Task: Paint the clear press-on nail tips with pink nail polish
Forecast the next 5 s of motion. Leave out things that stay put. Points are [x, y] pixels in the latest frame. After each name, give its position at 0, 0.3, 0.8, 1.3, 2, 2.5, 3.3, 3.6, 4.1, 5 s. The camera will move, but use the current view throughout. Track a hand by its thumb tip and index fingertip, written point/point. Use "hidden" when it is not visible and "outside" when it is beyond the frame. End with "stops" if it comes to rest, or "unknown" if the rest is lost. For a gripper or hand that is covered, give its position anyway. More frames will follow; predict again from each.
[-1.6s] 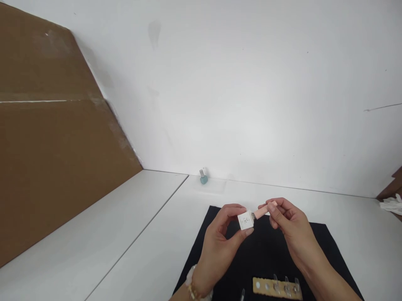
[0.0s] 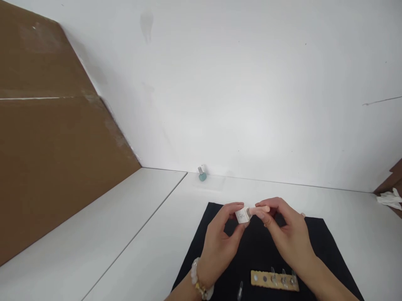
white square nail polish bottle: [242, 216] [244, 217] [244, 217] [245, 218] [242, 213] [249, 216] [250, 216] [248, 216] [246, 222] [257, 210]
pink polish cap with brush: [259, 210] [261, 206] [261, 207] [261, 208] [271, 199] [283, 195] [283, 224] [279, 224] [264, 220] [291, 199]
left hand: [243, 220]/[245, 209] [244, 222]/[245, 210] [244, 221]/[246, 211] [244, 221]/[245, 212] [244, 217]/[242, 208] [254, 222]/[250, 208] [250, 223]/[248, 209] [248, 223]/[247, 209] [249, 229]/[248, 214] [264, 217]/[262, 206]
right hand: [258, 208]/[258, 211] [261, 198]/[262, 207] [260, 199]/[262, 208] [260, 200]/[261, 206] [273, 191]/[272, 198] [288, 186]/[282, 195] [283, 224]/[278, 224] [280, 224]/[277, 222] [265, 218]/[262, 219] [295, 193]/[290, 195]

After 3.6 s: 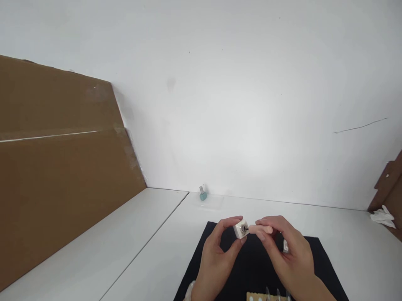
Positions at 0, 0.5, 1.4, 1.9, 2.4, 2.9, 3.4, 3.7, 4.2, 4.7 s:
white square nail polish bottle: [242, 229] [239, 235] [249, 223] [265, 238] [258, 238] stops
pink polish cap with brush: [261, 229] [252, 229] [274, 211] [316, 196] [314, 198] [301, 197] [286, 213] [280, 222] [263, 226] [265, 224]
clear nail tip on small stand: outside outside outside outside outside outside [239, 266] [254, 245] [252, 248] [253, 251]
left hand: [241, 235]/[240, 222] [241, 241]/[241, 227] [254, 229]/[253, 219] [268, 245]/[266, 235] [255, 241]/[257, 227] outside [242, 265]/[244, 269] [257, 242]/[254, 247] [249, 249]/[250, 254] [249, 252]/[251, 257]
right hand: [261, 229]/[259, 227] [252, 227]/[250, 228] [276, 205]/[275, 208] [321, 191]/[318, 193] [319, 192]/[316, 195] [304, 193]/[303, 193] [289, 203]/[285, 205] [282, 212]/[278, 212] [262, 220]/[262, 223] [263, 218]/[264, 223]

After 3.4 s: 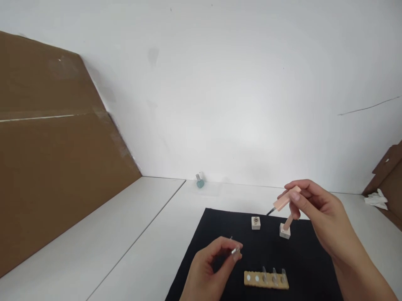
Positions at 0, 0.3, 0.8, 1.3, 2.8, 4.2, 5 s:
pink polish cap with brush: [286, 199] [279, 209] [260, 213] [264, 210] [263, 210] [260, 217] [262, 213]
clear nail tip on small stand: [236, 250] [251, 231] [249, 233] [249, 236] [254, 240] [255, 241] [257, 243]
left hand: [238, 249]/[241, 253] [254, 229]/[251, 233] [246, 234]/[247, 239] [246, 237]/[248, 242] [250, 240]/[254, 246] [252, 241]/[254, 247] [254, 243]/[256, 250]
right hand: [289, 189]/[284, 191] [283, 198]/[278, 199] [260, 207]/[260, 210] [262, 205]/[262, 210] [260, 206]/[264, 214] [258, 213]/[262, 222] [260, 210]/[264, 217]

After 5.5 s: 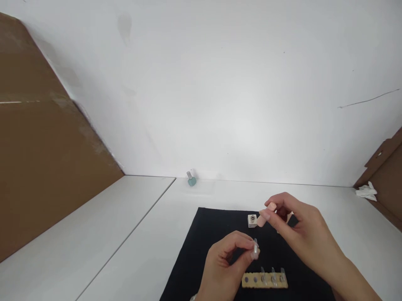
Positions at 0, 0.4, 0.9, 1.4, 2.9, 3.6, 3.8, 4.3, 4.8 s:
pink polish cap with brush: [266, 215] [267, 217] [262, 228] [265, 217] [265, 223] stops
left hand: [256, 250]/[256, 258] [256, 249]/[256, 257] [258, 249]/[256, 256] [261, 247]/[255, 253] [266, 249]/[257, 257] [262, 249]/[256, 255] [258, 249]/[256, 257] stops
right hand: [262, 212]/[266, 219] [261, 213]/[266, 221] [258, 219]/[263, 227] [260, 215]/[265, 223] [259, 218]/[264, 225] [260, 213]/[265, 221] [258, 215]/[264, 222] [258, 217]/[264, 224] [263, 217]/[269, 225]

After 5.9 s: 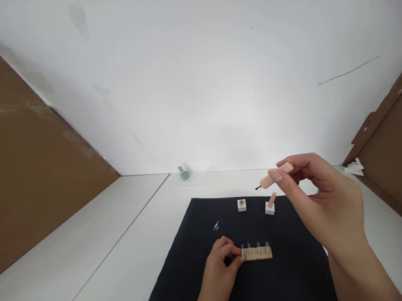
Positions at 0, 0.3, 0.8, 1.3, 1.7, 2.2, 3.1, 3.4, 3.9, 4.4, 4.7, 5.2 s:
white square nail polish bottle: [242, 205] [242, 205] [242, 205] [242, 205] [242, 205] [242, 205] [225, 204] [224, 204] [222, 202] stops
pink polish cap with brush: [276, 176] [272, 177] [255, 182] [241, 195] [241, 193] [240, 197] [223, 195] stops
white square polish bottle with purple label: [269, 209] [269, 209] [269, 209] [269, 209] [269, 209] [269, 209] [269, 209] [269, 209] [265, 210] [231, 199] [229, 205] [221, 211]
pink polish cap with brush: [272, 200] [272, 200] [272, 200] [272, 200] [272, 200] [272, 200] [272, 200] [272, 200] [269, 201] [238, 185] [233, 195] [225, 202]
left hand: [242, 253]/[243, 260] [242, 253]/[244, 258] [223, 221]/[225, 211] [215, 213]/[216, 202] [217, 215]/[218, 203] [226, 219]/[226, 203] [226, 197]/[225, 190] [223, 203]/[222, 193] [219, 222]/[224, 212] [240, 202]/[240, 193] [236, 210]/[235, 199] [227, 214]/[230, 205]
right hand: [274, 167]/[279, 177] [270, 169]/[276, 179] [255, 177]/[249, 176] [242, 191]/[237, 191] [244, 192]/[238, 190] [243, 196]/[237, 194] [283, 161]/[278, 158] [287, 177]/[283, 173] [268, 213]/[268, 211] [239, 209]/[237, 186] [240, 188]/[240, 195] [234, 196]/[235, 202]

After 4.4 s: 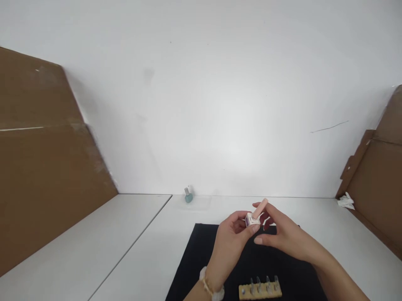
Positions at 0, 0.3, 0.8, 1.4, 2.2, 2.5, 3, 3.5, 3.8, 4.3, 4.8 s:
white square polish bottle with purple label: [252, 221] [249, 228] [242, 233] [246, 239] [249, 237] [248, 234] [247, 234] [243, 233] [240, 236] [251, 240] [263, 234]
pink polish cap with brush: [260, 208] [259, 216] [252, 222] [255, 222] [267, 209] [268, 212] [261, 218] [255, 218] [253, 220] [262, 224] [299, 198]
left hand: [258, 225]/[256, 217] [253, 233]/[250, 223] [245, 237]/[248, 228] [254, 244]/[253, 240] [249, 243]/[250, 233] [249, 242]/[249, 231] [249, 242]/[248, 231] [245, 237]/[247, 225] [244, 237]/[246, 230] [253, 243]/[252, 231] [262, 239]/[264, 233]
right hand: [256, 232]/[253, 211] [259, 211]/[257, 218] [255, 218]/[253, 225] [258, 218]/[259, 230] [266, 202]/[267, 214] [268, 204]/[268, 218] [261, 219]/[259, 225] [255, 209]/[255, 223] [253, 216]/[254, 225] [256, 218]/[260, 229] [296, 189]/[291, 201]

